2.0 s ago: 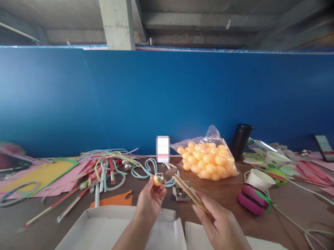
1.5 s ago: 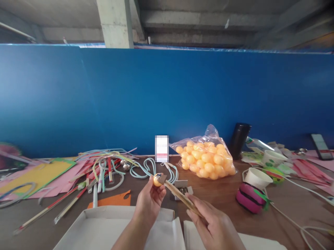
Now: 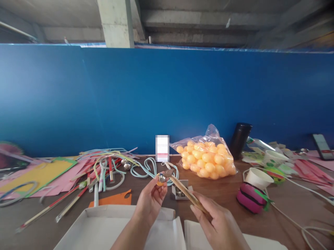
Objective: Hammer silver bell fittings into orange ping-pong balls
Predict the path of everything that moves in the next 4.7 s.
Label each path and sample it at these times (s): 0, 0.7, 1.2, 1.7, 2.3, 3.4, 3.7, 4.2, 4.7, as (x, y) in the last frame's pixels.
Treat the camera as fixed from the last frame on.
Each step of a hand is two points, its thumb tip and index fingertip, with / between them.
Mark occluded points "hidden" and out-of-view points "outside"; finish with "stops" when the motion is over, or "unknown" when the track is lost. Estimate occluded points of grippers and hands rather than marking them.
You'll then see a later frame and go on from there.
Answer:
right hand: (196, 207)/(191, 192) (196, 208)/(190, 194) (194, 207)/(188, 194) (194, 209)/(188, 195) (194, 209)/(188, 195) (193, 208)/(188, 195) (193, 208)/(187, 194) (193, 209)/(187, 195) (192, 210)/(186, 197)

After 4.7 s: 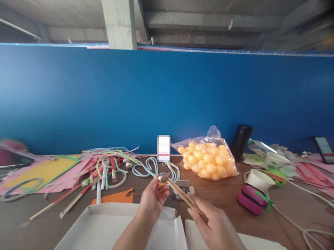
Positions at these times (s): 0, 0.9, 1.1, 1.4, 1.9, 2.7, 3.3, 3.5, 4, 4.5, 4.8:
small wooden-handled hammer: (186, 198) (185, 199) (188, 196) (185, 199) (185, 199) (185, 198) (185, 198) (186, 198) (185, 198) (185, 198) (193, 193)
right hand: (193, 209)/(187, 197) (192, 210)/(187, 196) (194, 208)/(189, 194) (193, 210)/(186, 196) (193, 210)/(186, 196) (192, 211)/(186, 197) (193, 210)/(187, 196) (193, 209)/(187, 195) (194, 209)/(187, 195) (193, 209)/(187, 196) (200, 203)/(195, 191)

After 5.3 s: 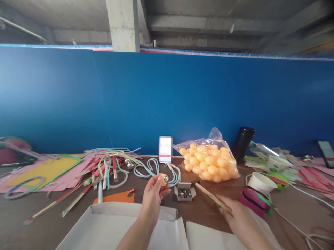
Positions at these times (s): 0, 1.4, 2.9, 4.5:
orange ball with silver studs: (164, 180) (166, 181) (166, 179) (170, 184)
small wooden-handled hammer: (213, 197) (238, 227) stops
left hand: (162, 176)/(162, 175) (164, 177)/(166, 175) (162, 177)/(165, 174) (168, 181)/(171, 176)
right hand: (224, 206)/(215, 197) (183, 189)/(181, 192) (181, 179)/(179, 184) (185, 179)/(185, 182)

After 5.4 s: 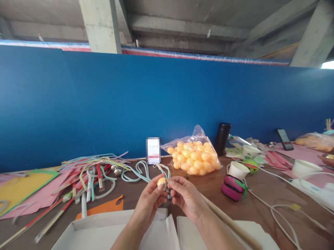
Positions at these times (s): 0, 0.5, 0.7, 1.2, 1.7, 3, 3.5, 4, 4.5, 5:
small wooden-handled hammer: (219, 212) (219, 212) (219, 212) (219, 212) (219, 212) (219, 212) (219, 212) (219, 212) (202, 198) (202, 196)
left hand: (163, 183)/(164, 175) (166, 186)/(165, 177) (166, 186)/(165, 177) (166, 187)/(165, 177) (166, 187)/(165, 177) (167, 190)/(166, 179) (167, 190)/(167, 180) (162, 184)/(164, 175) (157, 181)/(159, 173) (155, 183)/(158, 174)
right hand: (170, 181)/(169, 181) (170, 182)/(170, 182) (170, 182)/(170, 183) (170, 183)/(170, 185) (170, 183)/(171, 185) (170, 184)/(173, 187) (169, 184)/(173, 188) (172, 178)/(171, 184) (211, 204)/(203, 200) (212, 204)/(205, 199)

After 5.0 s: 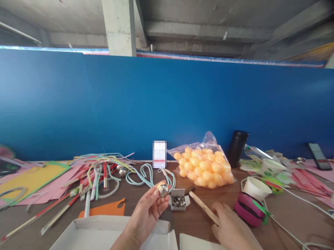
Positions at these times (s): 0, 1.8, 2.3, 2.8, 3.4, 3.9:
small wooden-handled hammer: (210, 213) hidden hidden (184, 204) (183, 205) (186, 206)

